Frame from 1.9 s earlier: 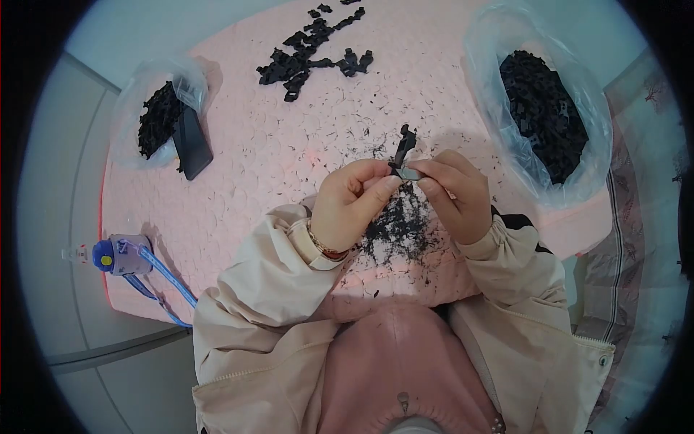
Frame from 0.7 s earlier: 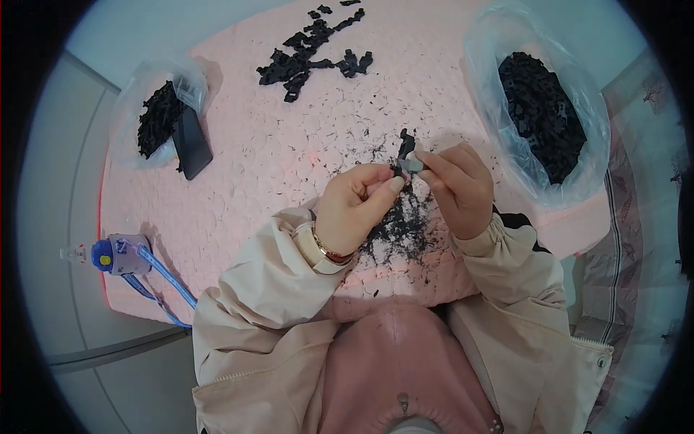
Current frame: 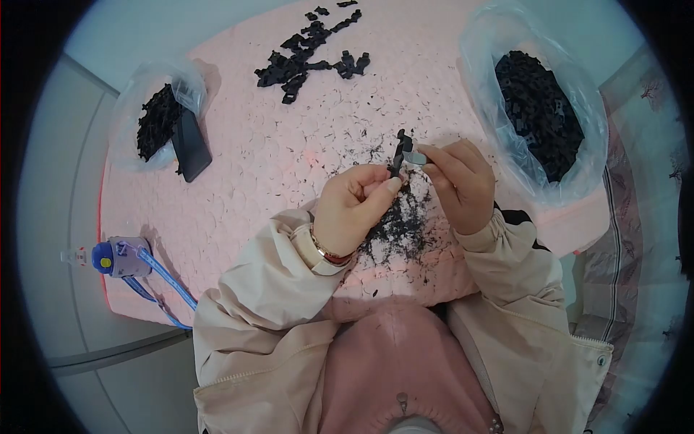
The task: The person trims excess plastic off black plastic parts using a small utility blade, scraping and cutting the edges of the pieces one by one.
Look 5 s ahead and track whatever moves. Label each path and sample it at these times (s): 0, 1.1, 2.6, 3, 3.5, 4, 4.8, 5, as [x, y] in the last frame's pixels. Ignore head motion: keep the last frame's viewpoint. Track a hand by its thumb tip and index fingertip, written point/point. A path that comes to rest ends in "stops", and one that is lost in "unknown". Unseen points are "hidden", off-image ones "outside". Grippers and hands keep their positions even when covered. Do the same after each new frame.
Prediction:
black plastic part: [400, 154] [398, 154] [398, 173] [407, 188] [410, 192] [403, 179] [394, 180] [398, 182]
small metal utility blade: [416, 158] [412, 164] [430, 169] [440, 176] [446, 173] [440, 178] [419, 178] [418, 175]
left hand: [394, 184]/[402, 186] [393, 184]/[395, 186] [388, 172]/[397, 176] [399, 189]/[403, 190] [399, 194]/[410, 194] [395, 179]/[414, 180] [380, 174]/[396, 186] [384, 176]/[397, 192]
right hand: [426, 167]/[426, 149] [425, 168]/[421, 154] [418, 178]/[407, 165] [413, 183]/[401, 169] [416, 184]/[405, 167] [422, 183]/[415, 166] stops

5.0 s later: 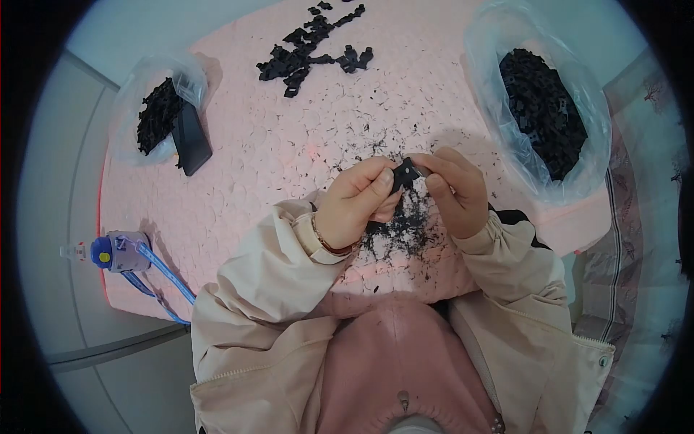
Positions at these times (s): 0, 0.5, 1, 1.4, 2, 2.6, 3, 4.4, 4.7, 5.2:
black plastic part: [401, 177] [418, 198] [409, 184] [403, 172] [400, 179] [401, 180] [401, 179] [404, 170] [412, 172] [410, 182]
small metal utility blade: [422, 170] [422, 142] [446, 167] [435, 164] [429, 183] [430, 185] [428, 182] [451, 168] [459, 160] [455, 158]
left hand: [387, 170]/[400, 186] [408, 201]/[420, 212] [399, 177]/[414, 197] [387, 168]/[402, 176] [384, 170]/[393, 181] [386, 172]/[398, 182] [386, 171]/[393, 185] [395, 177]/[404, 176] [392, 172]/[413, 173] [393, 175]/[421, 187]
right hand: [428, 178]/[417, 159] [424, 152]/[417, 138] [425, 179]/[421, 165] [435, 169]/[419, 160] [431, 186]/[415, 160] [433, 190]/[416, 163] [433, 188]/[417, 162] [431, 171]/[422, 168] stops

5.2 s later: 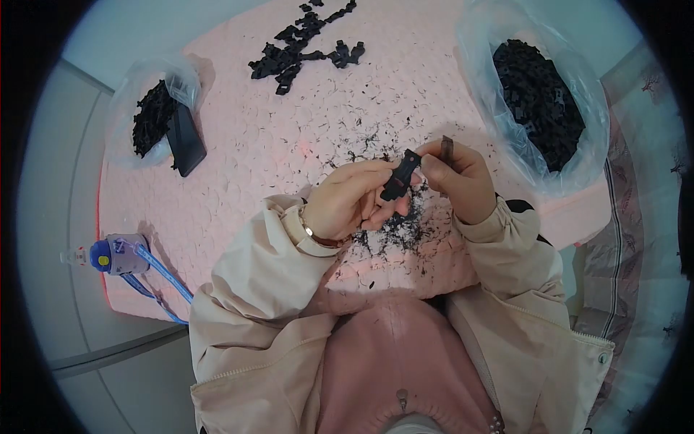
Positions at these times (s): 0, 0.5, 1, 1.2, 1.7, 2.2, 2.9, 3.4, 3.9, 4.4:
black plastic part: [401, 176] [405, 166] [411, 168] [396, 152] [395, 153] [398, 157] [398, 157] [400, 157] [402, 161] [409, 167]
small metal utility blade: [447, 150] [450, 144] [447, 141] [428, 151] [409, 164] [412, 158] [412, 162] [412, 156] [426, 140] [448, 143]
left hand: [384, 168]/[413, 180] [390, 172]/[410, 178] [396, 184]/[415, 179] [388, 176]/[394, 160] [391, 179]/[392, 159] [393, 181]/[397, 163] [395, 184]/[398, 164] [396, 182]/[399, 167] [392, 176]/[404, 173] [390, 174]/[421, 185]
right hand: [425, 160]/[415, 158] [429, 155]/[420, 154] [433, 150]/[420, 148] [432, 157]/[423, 142] [418, 170]/[413, 151] [422, 165]/[413, 151] [424, 167]/[413, 153] [420, 163]/[415, 145] [435, 146]/[432, 132] [426, 153]/[416, 149]

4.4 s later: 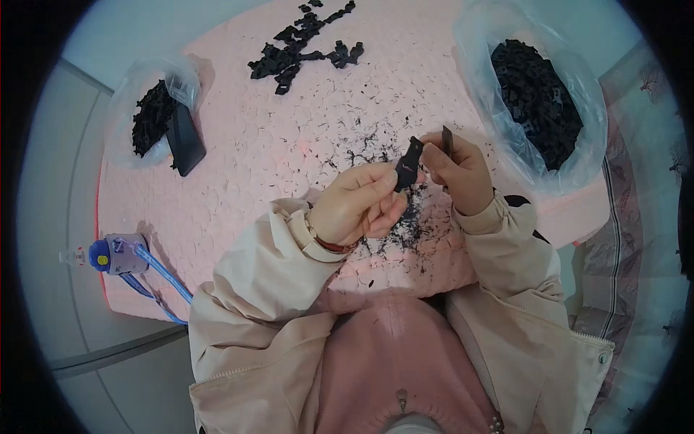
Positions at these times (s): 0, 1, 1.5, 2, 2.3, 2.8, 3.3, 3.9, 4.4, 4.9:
black plastic part: [408, 165] [402, 184] [392, 185] [393, 182] [392, 185] [396, 176] [398, 173] [402, 163] [391, 149] [391, 148]
small metal utility blade: [447, 141] [434, 159] [429, 171] [431, 165] [429, 169] [433, 160] [438, 157] [447, 151] [412, 155] [403, 169]
left hand: [389, 171]/[420, 182] [387, 169]/[390, 169] [386, 170]/[387, 169] [384, 167]/[387, 167] [386, 171]/[384, 171] [380, 168]/[374, 168] [401, 185]/[396, 165] [401, 186]/[395, 156] [388, 174]/[392, 153] [387, 173]/[391, 154]
right hand: [425, 151]/[415, 148] [413, 167]/[414, 174] [404, 171]/[415, 179] [407, 168]/[416, 175] [405, 172]/[420, 179] [409, 162]/[418, 173] [415, 158]/[419, 167] [421, 155]/[414, 155] [424, 163]/[410, 151] [415, 174]/[408, 155]

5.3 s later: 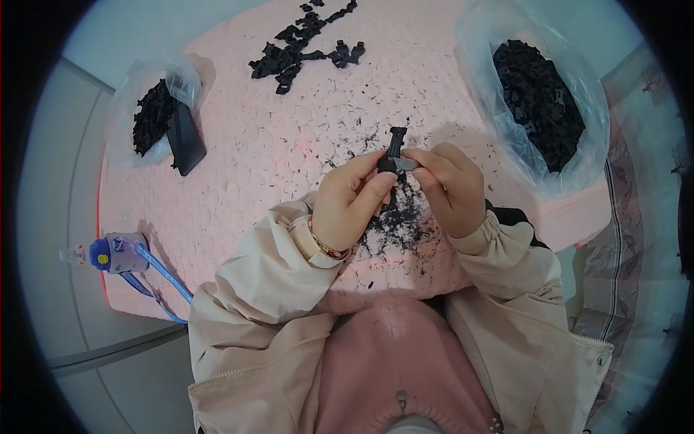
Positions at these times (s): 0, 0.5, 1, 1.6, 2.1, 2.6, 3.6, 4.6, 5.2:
black plastic part: [393, 152] [395, 153] [397, 158] [400, 160] [401, 158] [406, 167] [380, 171] [384, 183] [381, 178]
small metal utility blade: [407, 164] [414, 155] [413, 160] [420, 151] [459, 155] [456, 155] [404, 177] [406, 185] [412, 173]
left hand: [389, 177]/[393, 157] [390, 177]/[399, 159] [391, 181]/[398, 160] [395, 182]/[404, 169] [398, 188]/[396, 165] [399, 192]/[399, 160] [405, 193]/[381, 159] [406, 199]/[385, 183] [405, 195]/[379, 173]
right hand: [417, 171]/[414, 154] [425, 163]/[419, 148] [426, 165]/[420, 150] [429, 159]/[429, 140] [431, 154]/[424, 153] [429, 156]/[424, 161] [410, 186]/[404, 165] [409, 193]/[406, 170] [414, 181]/[409, 165]

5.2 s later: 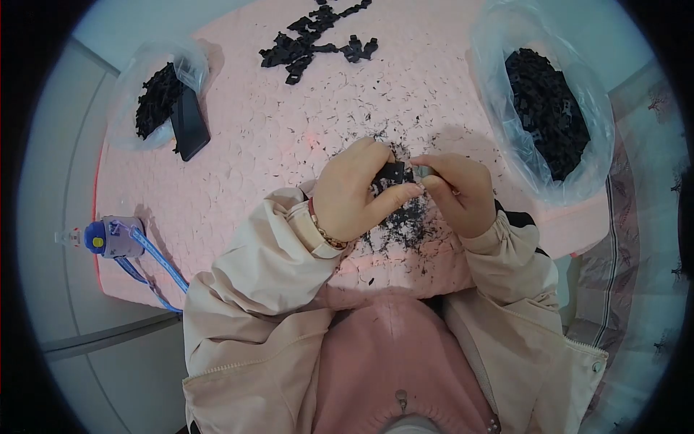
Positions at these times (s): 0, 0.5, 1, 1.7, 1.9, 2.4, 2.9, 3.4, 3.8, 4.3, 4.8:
black plastic part: [391, 174] [393, 176] [401, 183] [393, 175] [391, 177] [393, 179] [391, 176] [404, 179] [411, 172] [397, 190] [404, 188]
small metal utility blade: [423, 171] [433, 161] [451, 175] [417, 174] [416, 178] [413, 182] [428, 166] [448, 165] [459, 159] [443, 178] [447, 170]
left hand: [415, 192]/[390, 169] [410, 189]/[408, 190] [417, 191]/[429, 195] [414, 196]/[403, 170] [412, 197]/[396, 168] [413, 197]/[391, 177] [408, 190]/[389, 173] [411, 197]/[413, 154] [380, 140]/[390, 163] [401, 173]/[416, 199] [401, 171]/[423, 195]
right hand: [424, 179]/[420, 163] [431, 165]/[419, 157] [424, 177]/[415, 172] [424, 181]/[421, 167] [421, 186]/[420, 168] [421, 187]/[419, 172] [431, 174]/[427, 156] [428, 171]/[423, 169] [438, 162]/[435, 169] [423, 179]/[419, 184] [429, 172]/[420, 170]

